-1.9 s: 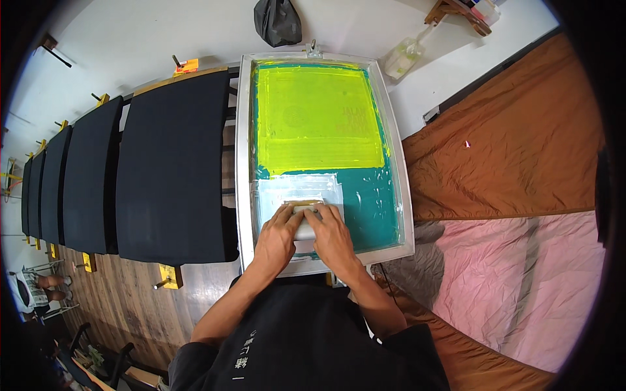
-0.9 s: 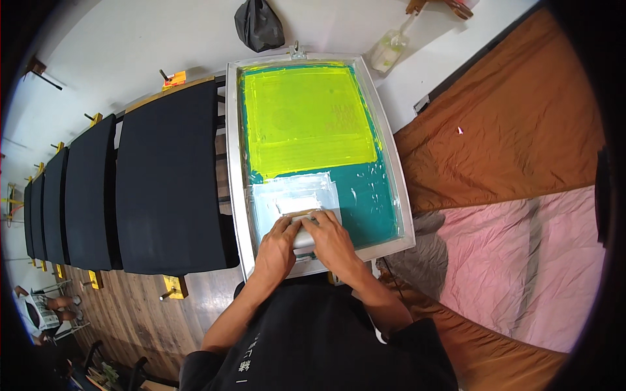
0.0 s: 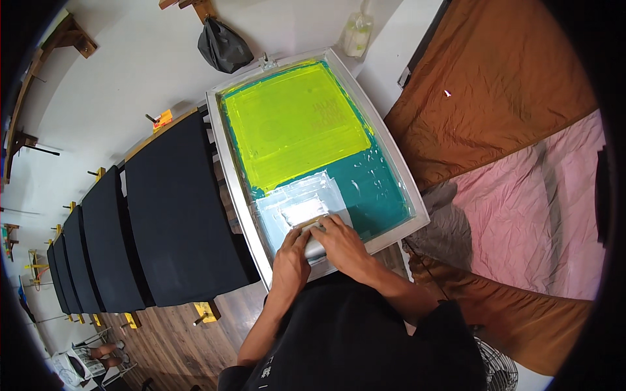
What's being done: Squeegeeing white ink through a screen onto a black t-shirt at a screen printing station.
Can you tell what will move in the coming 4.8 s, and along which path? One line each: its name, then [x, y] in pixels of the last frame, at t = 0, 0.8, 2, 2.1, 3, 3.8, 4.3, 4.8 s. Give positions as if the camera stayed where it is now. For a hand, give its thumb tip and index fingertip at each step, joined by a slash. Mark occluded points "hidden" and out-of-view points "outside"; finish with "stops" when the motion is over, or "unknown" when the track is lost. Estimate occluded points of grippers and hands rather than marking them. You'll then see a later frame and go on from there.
metal-handled squeegee: [312, 239] [311, 243] [319, 255] [320, 254] [323, 264] [303, 264] [276, 224] [302, 268]
left hand: [297, 254]/[307, 230] [298, 260]/[305, 231] [307, 272]/[313, 246] [306, 272]/[313, 246] [311, 280]/[318, 253] [291, 276]/[295, 256] [265, 237]/[268, 225] [286, 280]/[293, 261]
right hand: [327, 240]/[316, 226] [329, 244]/[314, 229] [337, 257]/[322, 243] [338, 257]/[322, 243] [342, 266]/[328, 251] [321, 265]/[304, 253] [294, 223]/[283, 218] [317, 262]/[301, 255]

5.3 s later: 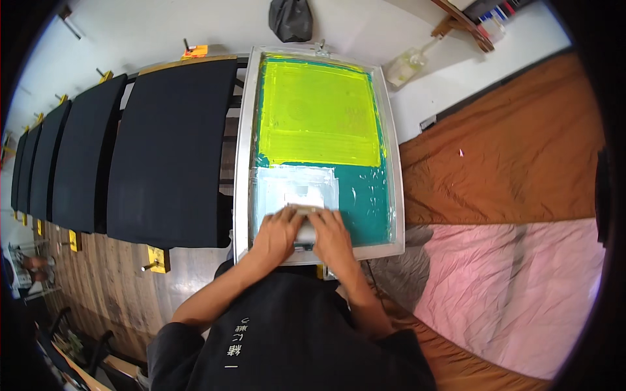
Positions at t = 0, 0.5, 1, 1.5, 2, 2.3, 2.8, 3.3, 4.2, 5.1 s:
metal-handled squeegee: [305, 224] [297, 190] [298, 254] [289, 231] [293, 211] [285, 263] [282, 230] [298, 201] [305, 245] [312, 220]
left hand: [289, 235]/[303, 215] [281, 202]/[281, 190] [278, 261]/[285, 243] [274, 243]/[284, 222] [273, 219]/[280, 205] [269, 268]/[275, 247] [268, 242]/[276, 221] [280, 214]/[283, 203] [285, 252]/[292, 240] [296, 233]/[299, 221]
right hand: [323, 233]/[313, 216] [309, 199]/[300, 188] [311, 255]/[299, 241] [305, 243]/[295, 224] [305, 220]/[294, 204] [299, 265]/[286, 247] [299, 241]/[284, 221] [310, 212]/[301, 201] [321, 249]/[310, 240] [326, 232]/[318, 222]

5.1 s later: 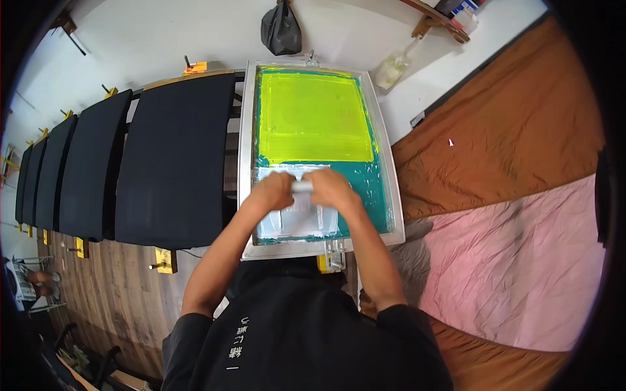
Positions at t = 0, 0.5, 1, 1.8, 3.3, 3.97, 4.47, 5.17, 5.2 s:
metal-handled squeegee: [301, 187] [299, 181] [303, 230] [319, 272] [333, 275] [307, 279] [305, 251] [307, 227] [307, 226]
left hand: [287, 198]/[289, 190] [282, 189]/[289, 180] [287, 237]/[293, 228] [301, 277]/[311, 265] [315, 282]/[323, 268] [290, 287]/[296, 271] [286, 260]/[293, 244] [293, 239]/[297, 221] [292, 239]/[298, 219]
right hand: [315, 196]/[307, 188] [315, 188]/[304, 178] [319, 236]/[308, 224] [355, 290]/[365, 279] [360, 288]/[357, 297] [338, 296]/[337, 307] [337, 273]/[337, 284] [337, 256]/[335, 264] [338, 256]/[335, 264]

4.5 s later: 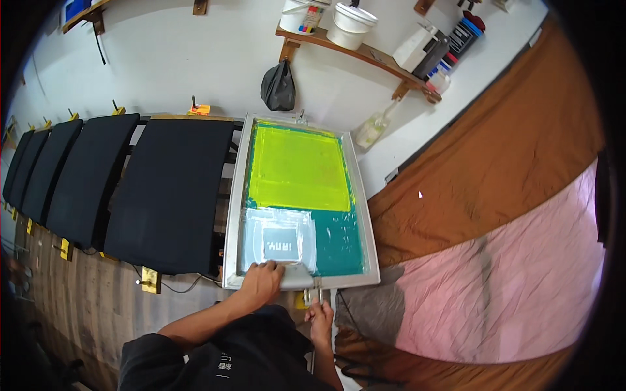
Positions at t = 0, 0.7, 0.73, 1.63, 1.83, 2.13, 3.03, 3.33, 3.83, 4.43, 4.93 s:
metal-handled squeegee: [289, 277] [292, 258] [291, 257] [292, 257] [292, 256] [292, 256] [293, 258] [294, 259] [286, 239] [294, 231] [291, 227]
left hand: [273, 284]/[280, 271] [279, 266]/[284, 252] [279, 266]/[285, 251] [278, 264]/[283, 252] [279, 264]/[283, 252] [278, 263]/[282, 252] [280, 266]/[285, 254] [281, 264]/[284, 256] [274, 248]/[283, 235] [282, 236]/[287, 229] [278, 234]/[283, 229]
right hand: [315, 300]/[315, 309] [315, 287]/[313, 294] [315, 286]/[313, 293] [316, 284]/[315, 294] [316, 284]/[315, 292] [315, 285]/[313, 290] [306, 265]/[310, 247] [306, 263]/[302, 257] [298, 247]/[292, 236] [306, 235]/[300, 227] [304, 233]/[297, 225]

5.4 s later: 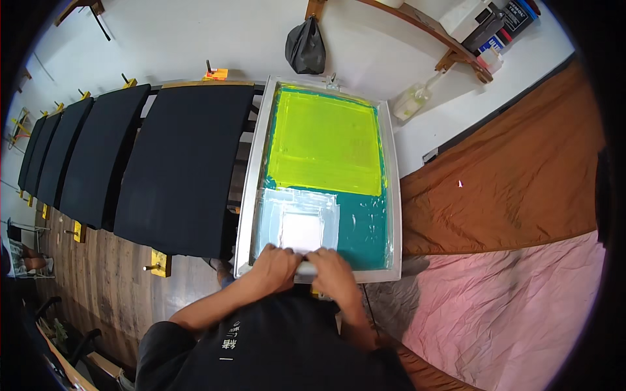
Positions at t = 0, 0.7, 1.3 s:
metal-handled squeegee: [304, 267] [304, 257] [304, 206]
left hand: [287, 270]/[297, 257] [287, 265]/[297, 248] [288, 214]/[293, 207]
right hand: [319, 273]/[310, 254] [318, 266]/[309, 247] [320, 216]/[311, 208]

